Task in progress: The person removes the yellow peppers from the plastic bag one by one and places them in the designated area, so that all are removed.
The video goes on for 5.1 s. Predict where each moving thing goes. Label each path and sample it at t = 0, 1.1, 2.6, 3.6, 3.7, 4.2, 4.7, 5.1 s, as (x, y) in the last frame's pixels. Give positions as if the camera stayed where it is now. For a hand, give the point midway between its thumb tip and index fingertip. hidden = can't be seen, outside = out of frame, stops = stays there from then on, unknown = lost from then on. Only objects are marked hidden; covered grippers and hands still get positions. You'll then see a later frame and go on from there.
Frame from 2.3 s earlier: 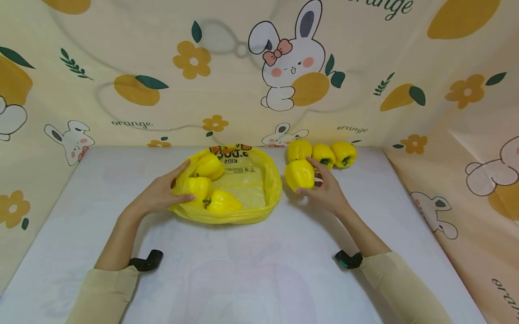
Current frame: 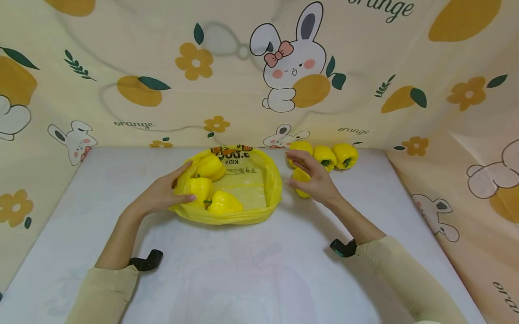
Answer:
yellow bell pepper: (225, 204) (225, 204) (230, 193) (258, 173) (262, 171) (287, 163) (311, 160) (324, 163)
right hand: (292, 167) (239, 192) (235, 190) (264, 169) (269, 167) (294, 158) (318, 156) (332, 160)

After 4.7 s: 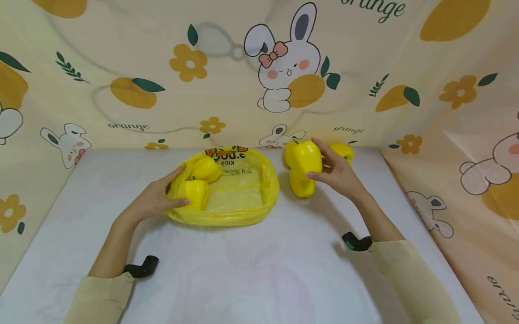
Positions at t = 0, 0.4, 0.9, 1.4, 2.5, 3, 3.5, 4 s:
yellow bell pepper: (307, 159) (319, 162) (332, 170) (330, 178) (327, 179) stops
right hand: (314, 155) (328, 159) (341, 166) (339, 173) (335, 172) (335, 163) (312, 155) (287, 153)

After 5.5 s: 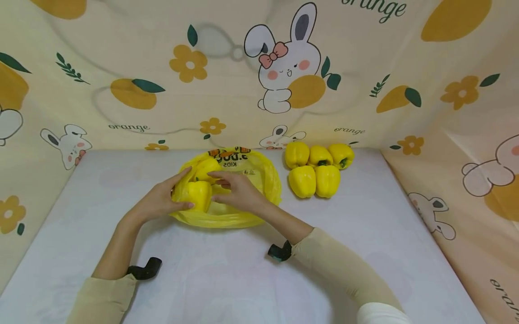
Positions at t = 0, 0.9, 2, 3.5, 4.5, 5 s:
yellow bell pepper: (197, 195) (194, 196) (205, 190) (260, 169) (307, 162) (331, 165)
right hand: (215, 187) (206, 195) (213, 190) (270, 168) (317, 164) (342, 166)

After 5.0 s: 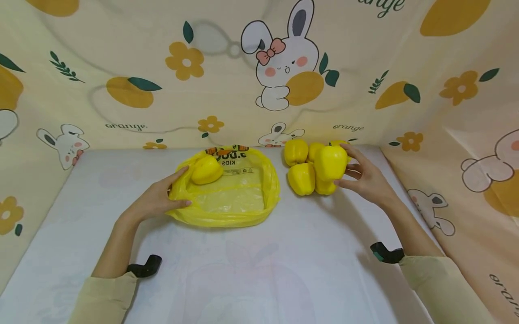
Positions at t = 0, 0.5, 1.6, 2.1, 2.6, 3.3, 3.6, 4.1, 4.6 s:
yellow bell pepper: (330, 163) (353, 167) (349, 178) stops
right hand: (341, 163) (363, 167) (360, 176) (361, 176) (356, 167) (316, 162) (294, 162) (262, 160) (237, 166)

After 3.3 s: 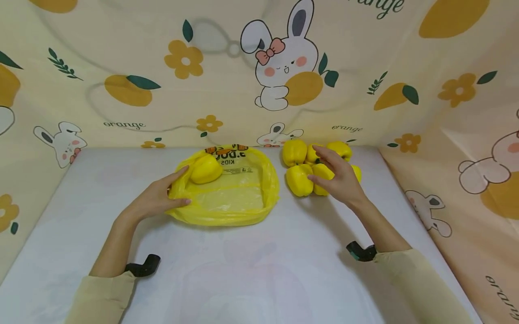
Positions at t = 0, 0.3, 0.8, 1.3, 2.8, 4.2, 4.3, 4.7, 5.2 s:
yellow bell pepper: (205, 169) (205, 169) (205, 169) (205, 169) (203, 166) (226, 165) (229, 165) (244, 167) (267, 172)
right hand: (315, 162) (292, 162) (261, 160) (235, 166) (209, 164) (232, 162) (236, 162) (252, 164) (272, 170)

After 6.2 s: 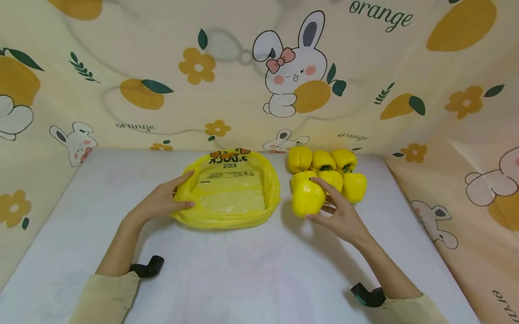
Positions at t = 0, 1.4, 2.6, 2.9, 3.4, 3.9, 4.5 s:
yellow bell pepper: (308, 198) (320, 214) stops
right hand: (314, 197) (328, 214) (355, 201) (364, 199) (375, 196) (374, 194) (373, 199)

